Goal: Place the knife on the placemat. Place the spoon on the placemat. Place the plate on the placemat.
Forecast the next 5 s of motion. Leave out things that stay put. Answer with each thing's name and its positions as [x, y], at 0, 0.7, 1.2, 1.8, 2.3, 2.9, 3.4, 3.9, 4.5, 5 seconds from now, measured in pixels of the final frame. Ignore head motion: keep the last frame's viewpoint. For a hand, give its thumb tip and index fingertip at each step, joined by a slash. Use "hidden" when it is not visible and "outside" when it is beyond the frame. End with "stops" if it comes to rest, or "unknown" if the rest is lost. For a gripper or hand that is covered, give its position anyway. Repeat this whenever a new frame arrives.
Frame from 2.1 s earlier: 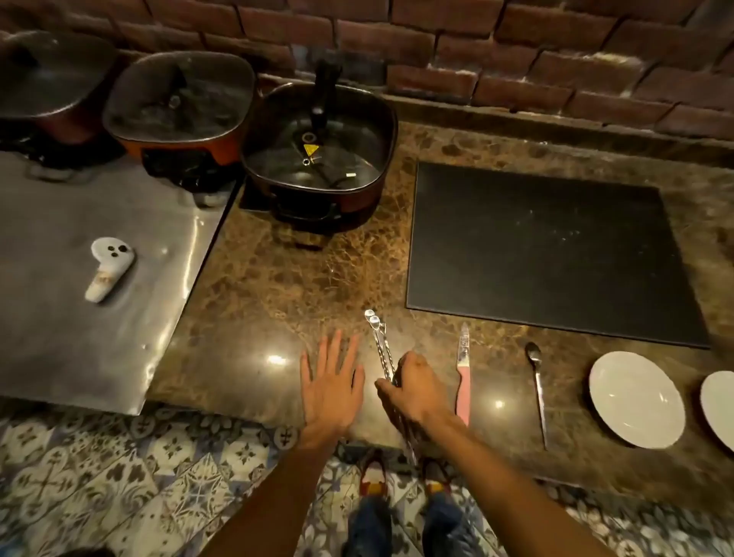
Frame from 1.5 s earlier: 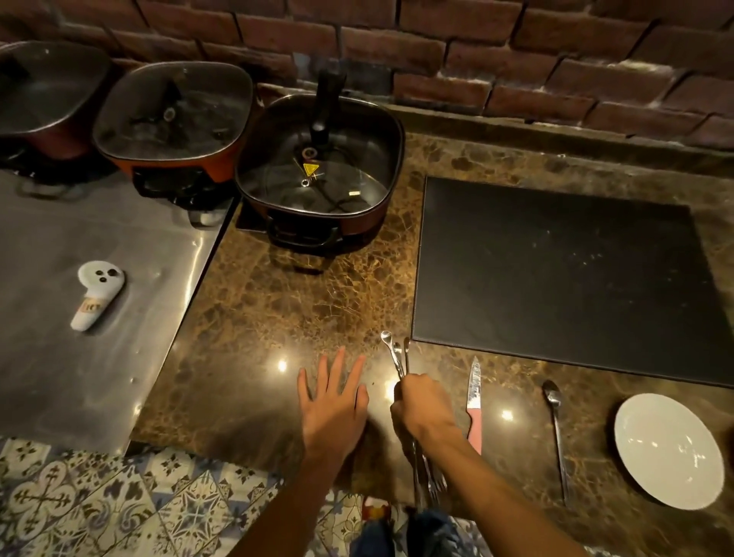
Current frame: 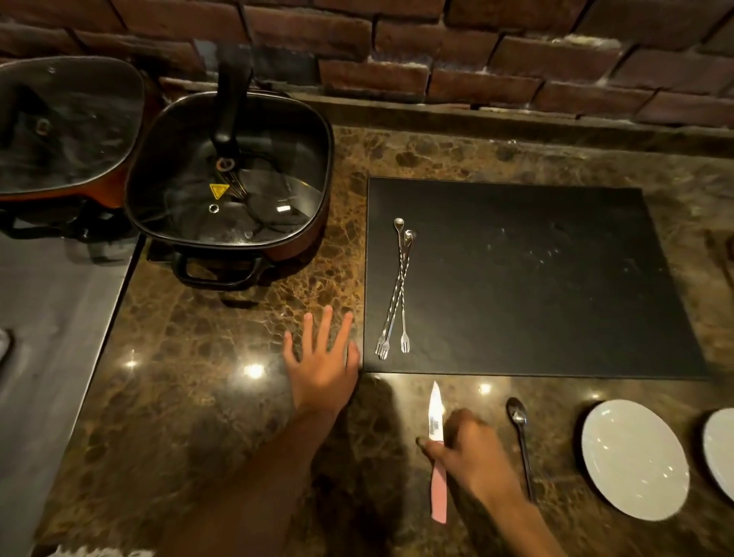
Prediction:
pink-handled knife: [437, 451] [475, 330] [469, 288] stops
long metal spoon: [523, 446] [523, 446] [523, 446] [523, 446] [526, 452] [534, 352] [530, 290] stops
left hand: [347, 342]/[343, 313] [348, 343]/[345, 313] [349, 345]/[345, 314] [350, 347]/[345, 316] [345, 345]/[343, 315] [345, 345]/[340, 315] [347, 347]/[341, 318] [348, 347]/[344, 315] [373, 416]/[358, 382] [538, 443]/[519, 418]
right hand: [421, 442]/[448, 444] [472, 337]/[486, 348] [468, 294]/[480, 296] [494, 326]/[511, 333] [530, 452]/[531, 455] [534, 350]/[537, 359] [534, 284]/[538, 296] [541, 311]/[555, 315] [607, 395]/[616, 396] [662, 417]/[664, 413]

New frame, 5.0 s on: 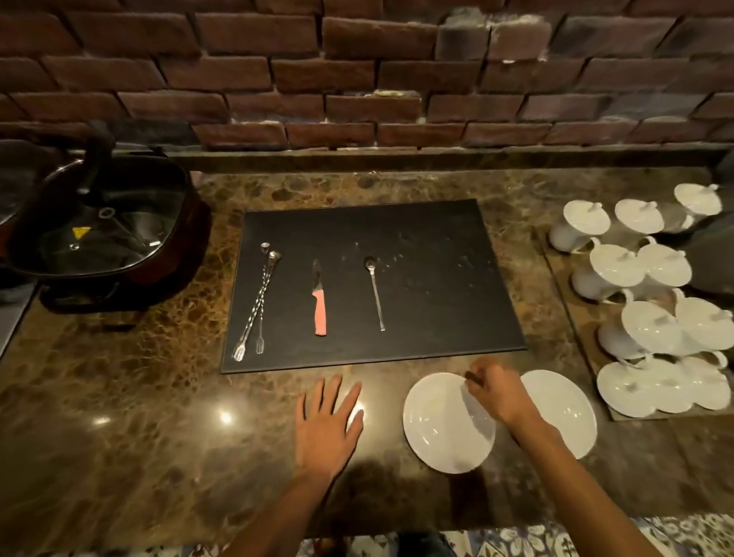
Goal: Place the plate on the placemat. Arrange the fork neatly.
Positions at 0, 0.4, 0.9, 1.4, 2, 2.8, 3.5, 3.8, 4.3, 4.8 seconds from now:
small white plate: [448, 421] [445, 424] [444, 344] [435, 248] stops
small white plate: [557, 412] [557, 412] [557, 412] [557, 412] [557, 412] [520, 411] [442, 315] stops
left hand: [360, 417]/[357, 401] [381, 402]/[371, 383] [380, 408]/[372, 382] [378, 409]/[371, 383] [379, 409]/[373, 383] [375, 403]/[370, 377] [374, 398]/[370, 384] [375, 408]/[372, 388] [308, 391]/[320, 382] [197, 320]/[205, 299]
right hand: [466, 382]/[468, 379] [459, 385]/[456, 382] [472, 327]/[472, 332] [464, 264]/[467, 261] [483, 353]/[479, 351] [509, 373]/[505, 372] [467, 305]/[470, 303] [466, 306]/[474, 301] [353, 349]/[355, 348] [271, 322]/[261, 321]

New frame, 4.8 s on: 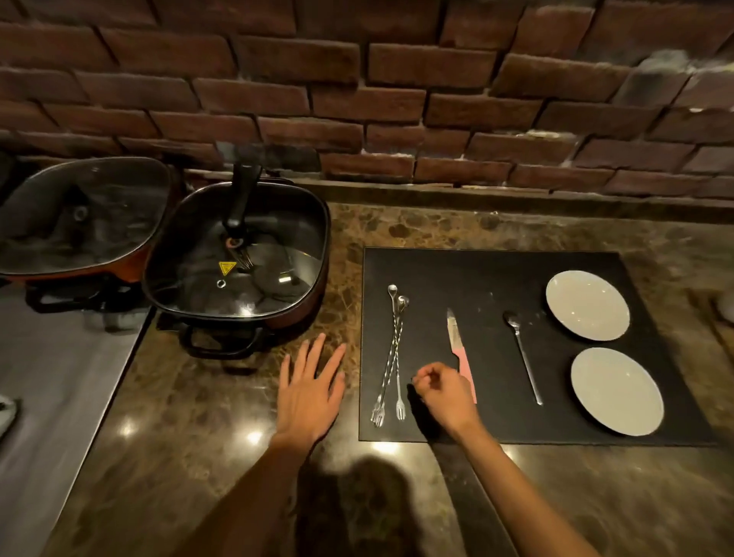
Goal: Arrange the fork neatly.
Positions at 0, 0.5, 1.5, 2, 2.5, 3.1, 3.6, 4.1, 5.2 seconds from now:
twisted metal bar fork: [391, 358] [394, 360] [435, 355] stops
twisted metal bar fork: [389, 359] [389, 359] [389, 359] [389, 359] [389, 359] [389, 359] [389, 359] [373, 355] [371, 350]
right hand: [425, 386]/[416, 386] [397, 347]/[401, 356] [435, 343]/[438, 351] [396, 336]/[403, 343] [375, 334]/[381, 341] [406, 342]/[413, 353] [403, 336]/[410, 337] [375, 341]/[368, 341] [406, 349]/[405, 336]

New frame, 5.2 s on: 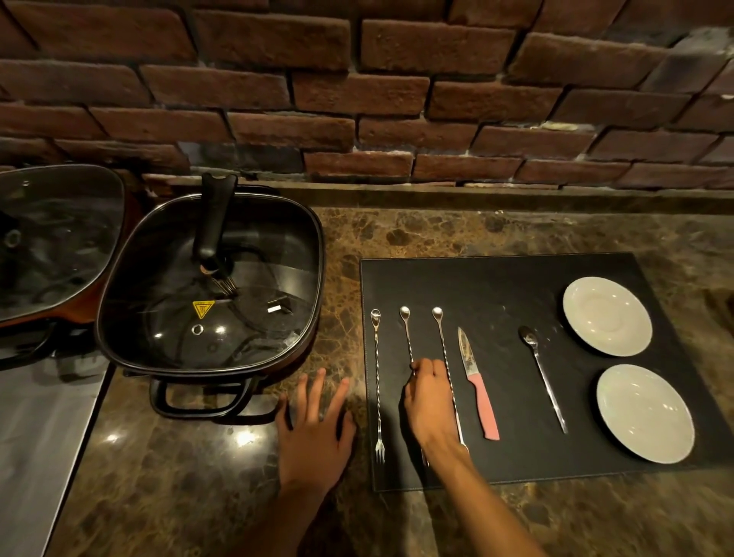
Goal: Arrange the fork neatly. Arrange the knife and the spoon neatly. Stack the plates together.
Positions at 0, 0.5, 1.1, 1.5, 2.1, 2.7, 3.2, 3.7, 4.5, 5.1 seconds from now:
pink-handled knife: [477, 382] [484, 378] [521, 377] [510, 389] [507, 376] [503, 380] stops
long metal spoon: [544, 377] [544, 377] [544, 377] [544, 377] [544, 377] [544, 377] [545, 377] [556, 374] [565, 376] [616, 392]
left hand: [346, 417]/[343, 381] [346, 417]/[342, 378] [344, 417]/[341, 382] [345, 417]/[340, 382] [344, 417]/[339, 382] [344, 417]/[339, 383] [344, 418]/[339, 384] [341, 417]/[337, 382] [350, 414]/[344, 380] [530, 402]/[527, 395]
right hand: [417, 381]/[414, 365] [473, 374]/[487, 375] [517, 393]/[524, 378] [498, 383]/[513, 380] [499, 381]/[503, 379] [494, 377]/[501, 380] [543, 380]/[551, 380] [555, 380]/[558, 384] [561, 384]/[571, 381] [692, 404]/[693, 397]

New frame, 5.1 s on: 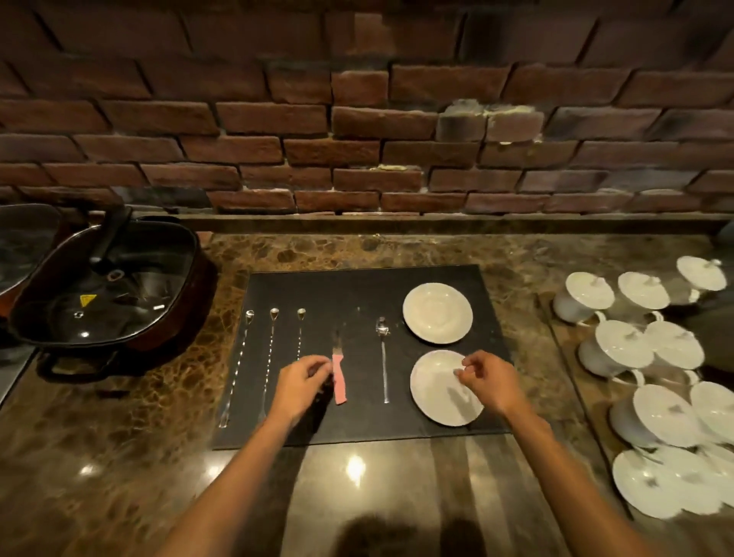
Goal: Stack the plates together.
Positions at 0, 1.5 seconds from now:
small white plate: [447, 388] [436, 312]
left hand: [326, 370]/[330, 367] [408, 314]/[406, 298]
right hand: [455, 371]/[462, 368] [466, 315]/[471, 313]

